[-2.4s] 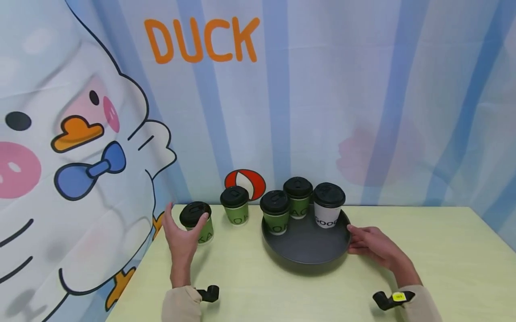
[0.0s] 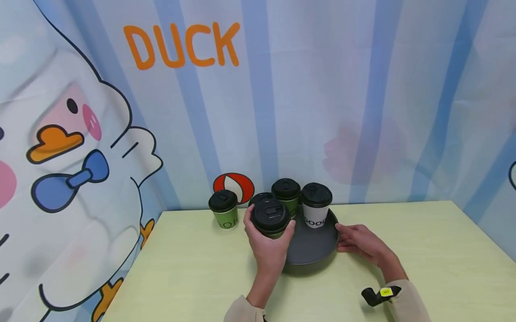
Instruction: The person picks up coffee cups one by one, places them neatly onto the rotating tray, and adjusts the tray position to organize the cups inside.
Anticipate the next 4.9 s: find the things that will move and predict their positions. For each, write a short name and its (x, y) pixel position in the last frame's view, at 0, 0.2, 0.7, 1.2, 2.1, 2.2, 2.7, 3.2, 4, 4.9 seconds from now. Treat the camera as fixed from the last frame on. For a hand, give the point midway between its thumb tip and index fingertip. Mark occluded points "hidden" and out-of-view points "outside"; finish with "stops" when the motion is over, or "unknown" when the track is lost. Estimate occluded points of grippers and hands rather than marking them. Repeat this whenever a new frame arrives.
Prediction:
green coffee cup with black lid: (271, 223) (275, 225) (277, 232) (275, 234) (277, 237) (277, 237) (277, 237) (277, 238) (269, 232) (267, 229)
left hand: (271, 208) (276, 211) (276, 215) (274, 219) (261, 215) (252, 212) (253, 227) stops

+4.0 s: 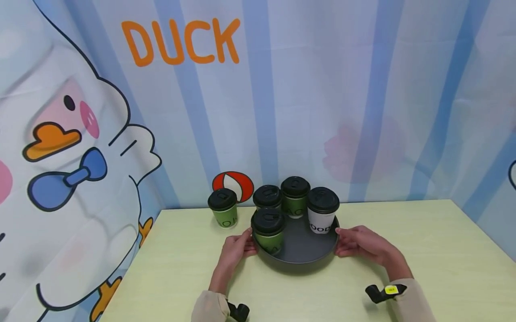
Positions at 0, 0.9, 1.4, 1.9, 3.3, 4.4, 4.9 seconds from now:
green coffee cup with black lid: (223, 207) (223, 207) (223, 207) (223, 207) (224, 207) (217, 195) (253, 190)
left hand: (253, 228) (253, 228) (253, 228) (237, 205) (228, 191) (222, 182) (256, 178)

